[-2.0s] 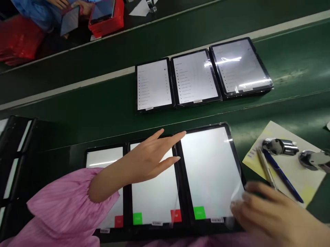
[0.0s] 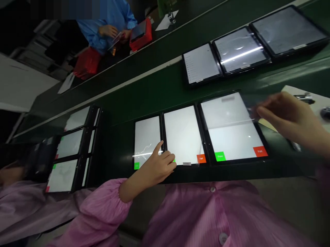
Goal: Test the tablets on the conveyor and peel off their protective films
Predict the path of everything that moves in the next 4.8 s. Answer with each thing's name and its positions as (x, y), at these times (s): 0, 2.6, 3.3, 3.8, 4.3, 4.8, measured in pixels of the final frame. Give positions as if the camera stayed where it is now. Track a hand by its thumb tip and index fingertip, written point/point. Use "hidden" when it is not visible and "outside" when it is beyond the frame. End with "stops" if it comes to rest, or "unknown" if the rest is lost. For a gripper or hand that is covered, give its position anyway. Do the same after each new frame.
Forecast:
clear protective screen film: (228, 111) (223, 126) (223, 126) (223, 126) (223, 126) hidden
clear protective screen film: (184, 135) (187, 169) (186, 166) (183, 159) (182, 139) (182, 139)
clear protective screen film: (147, 142) (147, 142) (147, 142) (147, 142) (140, 115) (131, 106)
left hand: (174, 168)/(169, 169) (151, 123)/(152, 119) (153, 141)/(154, 139) (134, 173)/(137, 177) (123, 115)/(116, 116) (102, 104)/(99, 107)
right hand: (253, 112)/(260, 111) (213, 188)/(200, 181) (213, 176)/(197, 170) (203, 164)/(194, 148) (184, 129)/(182, 119) (162, 125)/(164, 116)

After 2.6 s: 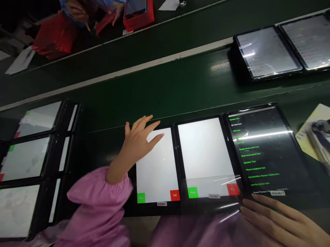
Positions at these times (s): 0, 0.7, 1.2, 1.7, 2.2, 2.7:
clear protective screen film: (212, 199) (211, 195) (210, 190) (206, 160) stops
clear protective screen film: (156, 165) (156, 165) (156, 165) (144, 123) (130, 111) (90, 142)
left hand: (160, 134)/(159, 127) (165, 161)/(166, 157) (136, 203)/(139, 208) (121, 123)/(109, 123) (88, 106)/(81, 110) (36, 165)/(52, 165)
right hand: (267, 242)/(237, 221) (262, 222)/(233, 207) (251, 208)/(231, 179) (212, 149)/(207, 134) (185, 144)/(179, 126) unknown

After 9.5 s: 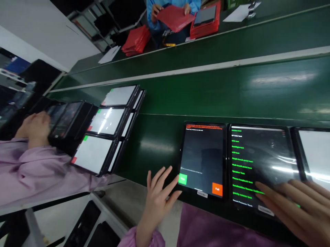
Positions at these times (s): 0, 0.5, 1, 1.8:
left hand: (172, 187)/(178, 178) (191, 138)/(191, 135) (184, 176)/(192, 141) (190, 142)/(191, 142)
right hand: (276, 201)/(253, 192) (242, 148)/(238, 142) (249, 137)/(243, 132) (245, 138)/(238, 132)

